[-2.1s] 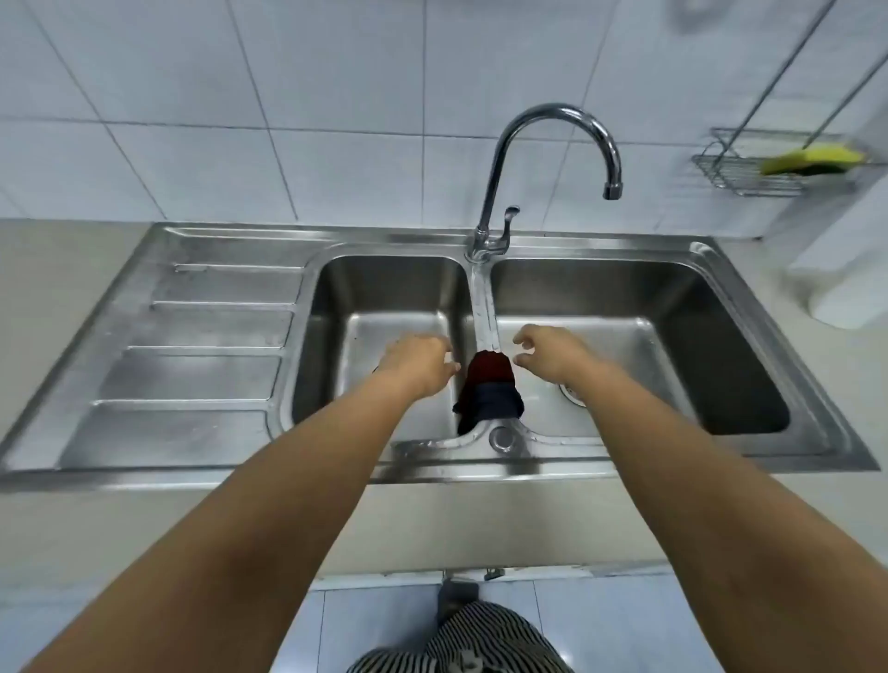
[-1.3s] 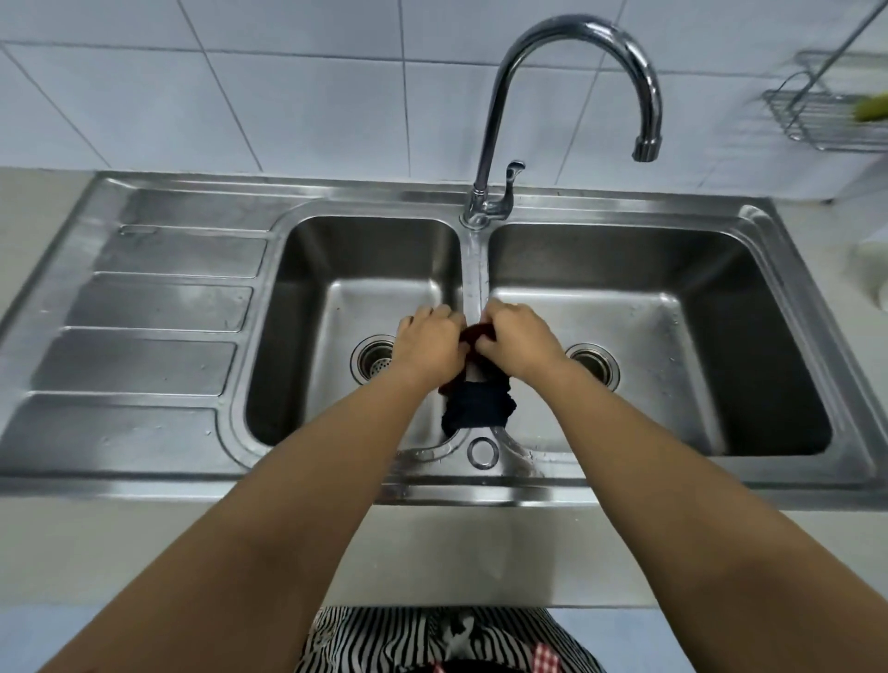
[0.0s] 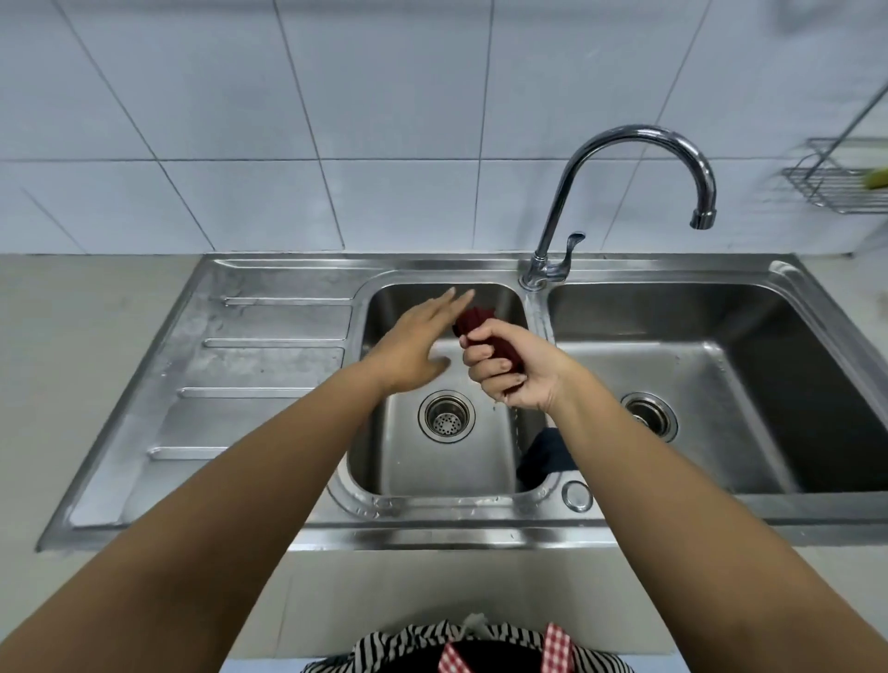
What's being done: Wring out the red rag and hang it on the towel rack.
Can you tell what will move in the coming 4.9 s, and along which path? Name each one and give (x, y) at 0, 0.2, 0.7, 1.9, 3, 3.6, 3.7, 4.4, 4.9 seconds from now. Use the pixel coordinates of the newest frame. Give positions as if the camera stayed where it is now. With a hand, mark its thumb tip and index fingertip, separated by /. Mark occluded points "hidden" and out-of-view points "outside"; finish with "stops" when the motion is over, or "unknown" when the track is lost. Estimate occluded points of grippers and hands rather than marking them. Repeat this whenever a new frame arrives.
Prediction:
red rag: (491, 341) (485, 331) (474, 349) (471, 352) (485, 363) (485, 328) (484, 331) (466, 331) (464, 347)
left hand: (454, 359)/(468, 296) (464, 333)/(464, 303) (459, 353)/(447, 347) (428, 335)/(439, 317) (477, 386)/(472, 388) (507, 350)/(482, 362) (502, 353)/(491, 365) (437, 310)/(443, 293) (437, 352)/(434, 349)
right hand: (463, 342)/(466, 345) (457, 339)/(460, 343) (484, 380)/(497, 381) (462, 337)/(458, 364) (499, 352)/(502, 343) (487, 321)/(491, 314) (495, 328)/(499, 319) (443, 361)/(449, 364) (480, 360)/(492, 360)

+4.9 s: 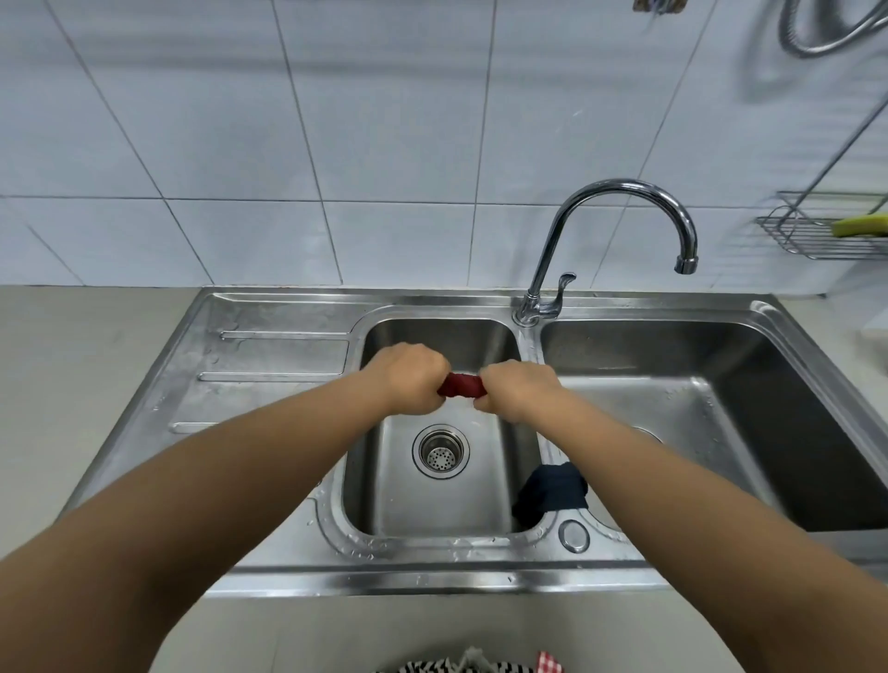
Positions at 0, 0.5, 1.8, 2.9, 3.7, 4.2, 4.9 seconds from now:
red rag: (462, 384) (477, 368) (462, 332) (432, 351) (438, 318) (439, 360) (446, 330)
left hand: (435, 389)/(432, 386) (493, 400)/(475, 392) (446, 345)/(437, 359) (388, 268)/(399, 277) (335, 238)/(339, 243) (347, 282)/(343, 293) (320, 251)/(314, 265)
right hand: (477, 398)/(489, 397) (484, 355)/(489, 348) (483, 328)/(490, 325) (474, 359)/(491, 349) (560, 305)/(555, 307) (557, 293)/(557, 302) (570, 262)/(570, 283)

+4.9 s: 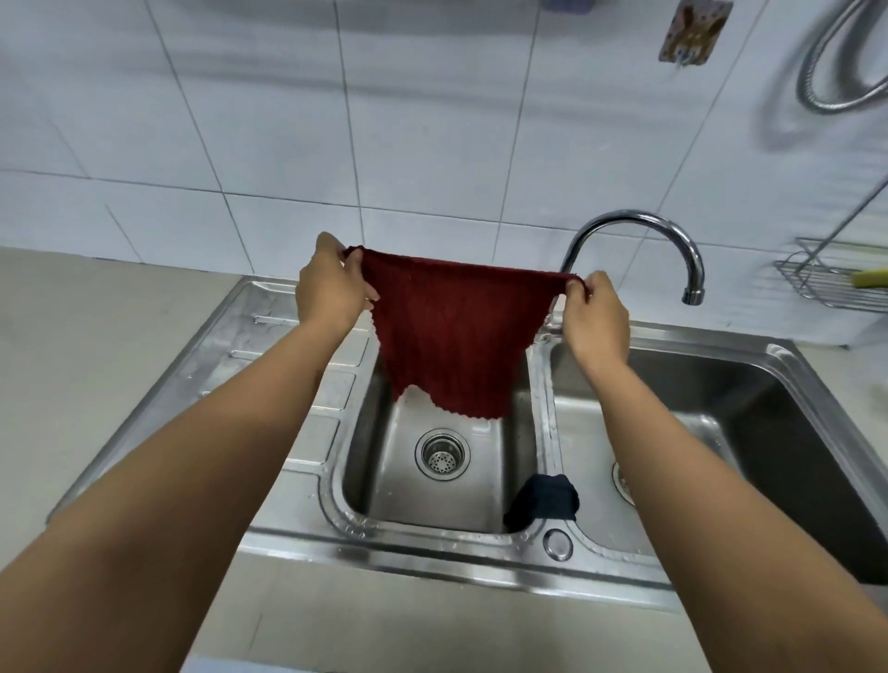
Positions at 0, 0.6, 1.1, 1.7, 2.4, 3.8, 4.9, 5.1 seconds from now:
red rag: (455, 330) (279, 245) (165, 47) (231, 21) (233, 15) (222, 14) (263, 61) (263, 61)
left hand: (351, 248)/(344, 259) (190, 139)/(190, 145) outside outside outside (177, 54)/(173, 70) (157, 129)/(167, 134) (203, 185)/(215, 193)
right hand: (575, 280)/(574, 298) (431, 190)/(420, 204) outside outside outside (341, 93)/(350, 101) (376, 152)/(364, 152) (380, 189)/(369, 195)

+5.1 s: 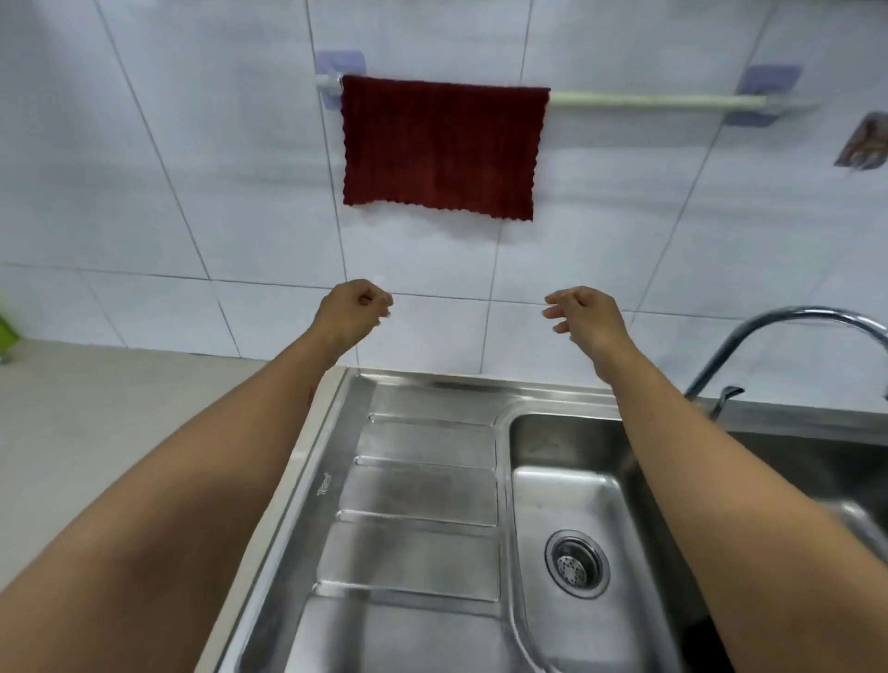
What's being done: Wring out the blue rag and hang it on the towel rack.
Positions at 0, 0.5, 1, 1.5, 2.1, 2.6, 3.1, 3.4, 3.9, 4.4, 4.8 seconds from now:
dark blue rag: (701, 647) (701, 647) (727, 628) (722, 571) (658, 486) (638, 501) (642, 472) (651, 475) (614, 463) (630, 497) (647, 480)
left hand: (381, 299)/(389, 305) (564, 485)/(558, 486) (717, 626)/(701, 612) (758, 582)/(724, 537) (725, 453)/(710, 457) (681, 427)/(683, 452) (615, 466)/(622, 427) (639, 473)/(645, 446) (612, 458)/(611, 447) (690, 551)/(676, 539) (727, 526)/(712, 529)
right hand: (566, 298)/(547, 302) (668, 463)/(661, 466) outside/(776, 608) (767, 557)/(755, 540) (717, 449)/(703, 462) (694, 447)/(633, 473) (655, 488)/(666, 495) (683, 486)/(676, 498) (653, 514)/(679, 512) (656, 490)/(654, 482) (672, 469)/(672, 468)

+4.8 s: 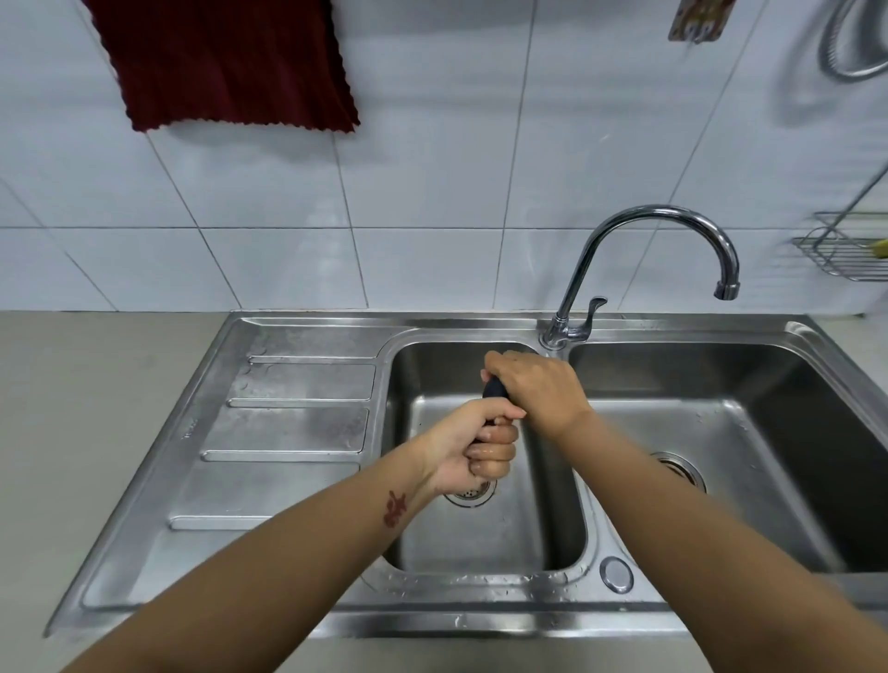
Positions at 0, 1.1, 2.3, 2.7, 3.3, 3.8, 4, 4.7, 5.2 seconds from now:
dark blue rag: (494, 390) (468, 378) (494, 351) (490, 378) (480, 378) (470, 371) (473, 381) (493, 349) (493, 338)
left hand: (523, 423)/(495, 426) (433, 351)/(445, 343) (517, 381)/(485, 383) (476, 401)/(467, 385) (427, 337)/(448, 326) (430, 340)/(442, 337) (438, 374)/(436, 371) (514, 379)/(481, 382) (519, 366)/(484, 375)
right hand: (491, 376)/(496, 375) (459, 423)/(479, 421) (488, 344)/(497, 341) (498, 386)/(509, 372) (475, 371)/(475, 378) (463, 426)/(484, 421) (489, 407)/(502, 406) (491, 346)/(497, 333) (487, 335)/(495, 326)

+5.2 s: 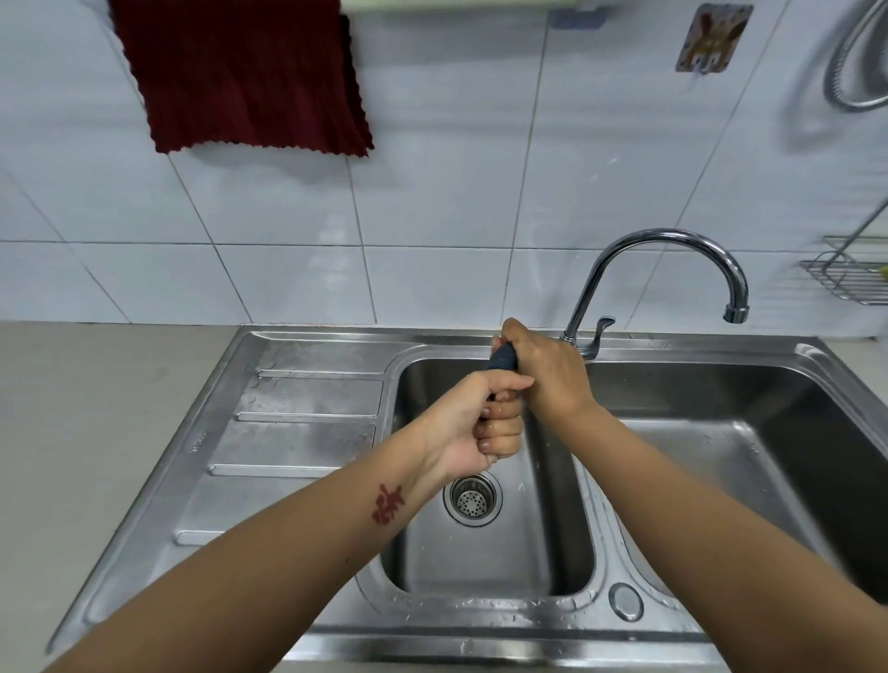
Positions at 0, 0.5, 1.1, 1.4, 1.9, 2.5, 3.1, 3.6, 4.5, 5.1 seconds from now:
dark blue rag: (502, 359) (493, 372) (480, 369) (478, 377) (474, 384) (463, 365) (470, 353) (492, 373) (471, 382) (459, 366)
left hand: (527, 387)/(493, 397) (508, 393)/(484, 402) (466, 362)/(450, 371) (462, 372)/(456, 365) (467, 350)/(465, 350) (473, 319)/(474, 318) (454, 310)/(453, 298) (493, 317)/(480, 328) (445, 303)/(443, 299) (387, 281)/(389, 273)
right hand: (496, 355)/(503, 347) (500, 384)/(505, 362) (500, 365)/(499, 370) (499, 356)/(494, 360) (479, 359)/(488, 341) (490, 330)/(500, 324) (493, 314)/(504, 320) (499, 302)/(488, 317) (492, 325)/(520, 317) (558, 332)/(545, 333)

